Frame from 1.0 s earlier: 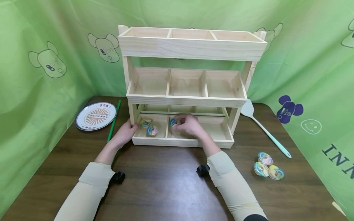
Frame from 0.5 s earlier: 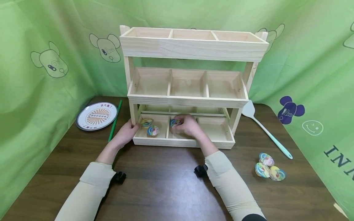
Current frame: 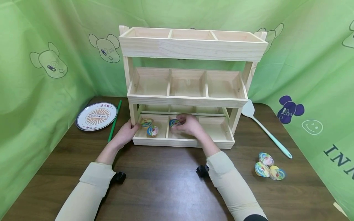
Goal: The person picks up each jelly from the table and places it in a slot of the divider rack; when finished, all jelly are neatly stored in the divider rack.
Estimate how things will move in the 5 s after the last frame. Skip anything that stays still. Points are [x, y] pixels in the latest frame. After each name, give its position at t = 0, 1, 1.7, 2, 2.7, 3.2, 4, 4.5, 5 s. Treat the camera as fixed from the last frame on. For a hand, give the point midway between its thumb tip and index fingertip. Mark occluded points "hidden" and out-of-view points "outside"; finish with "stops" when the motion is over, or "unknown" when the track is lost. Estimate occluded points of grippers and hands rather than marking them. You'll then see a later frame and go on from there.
pink jelly cup with rainbow lid: [266, 159] [266, 159] [266, 159] [266, 159] [266, 158] [264, 156] [259, 149] [253, 141] [239, 138]
right hand: [177, 124] [200, 129] [228, 136] [242, 139] [265, 153] [264, 156] [260, 148] [254, 142] [240, 137]

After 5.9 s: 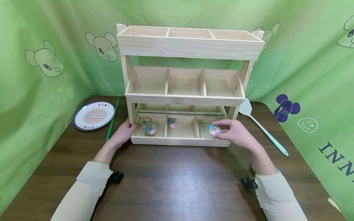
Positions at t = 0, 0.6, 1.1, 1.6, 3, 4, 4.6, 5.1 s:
pink jelly cup with rainbow lid: [215, 130] [198, 129] [191, 129] [187, 128] [183, 130] stops
right hand: [215, 131] [199, 130] [192, 130] [187, 130] [185, 129] [221, 136] [250, 152] [257, 164]

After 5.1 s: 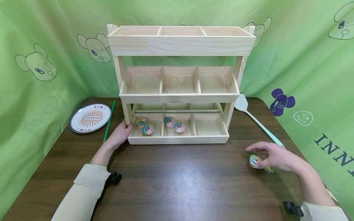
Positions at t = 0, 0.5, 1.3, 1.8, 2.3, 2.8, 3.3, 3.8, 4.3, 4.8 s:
yellow jelly cup with rainbow lid: [256, 161] [251, 157] [241, 146] [234, 142] [225, 134] [216, 128] [209, 125] [206, 123] [202, 122] [199, 121]
right hand: [254, 159] [251, 160] [242, 147] [235, 143] [227, 136] [217, 130] [211, 127] [207, 124] [204, 123] [201, 122]

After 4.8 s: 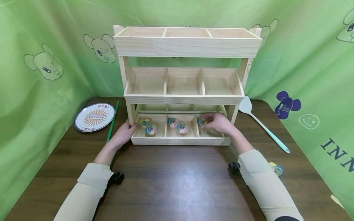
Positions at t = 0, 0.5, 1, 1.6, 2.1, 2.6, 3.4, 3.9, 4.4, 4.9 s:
yellow jelly cup with rainbow lid: [276, 169] [276, 169] [276, 169] [276, 169] [276, 169] [276, 169] [275, 169] [266, 167] [257, 159] [259, 156]
right hand: [205, 123] [203, 124] [208, 124] [222, 128] [240, 138] [257, 152] [274, 169] [266, 166] [258, 158] [260, 156]

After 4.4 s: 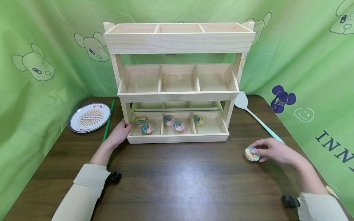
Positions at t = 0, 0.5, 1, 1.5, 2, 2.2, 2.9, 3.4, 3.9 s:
yellow jelly cup with rainbow lid: [252, 154] [254, 151] [251, 149] [246, 141] [236, 132] [233, 131] [221, 127] [214, 126] [209, 127]
right hand: [254, 153] [256, 151] [254, 151] [248, 141] [238, 132] [235, 131] [223, 127] [216, 127] [211, 127]

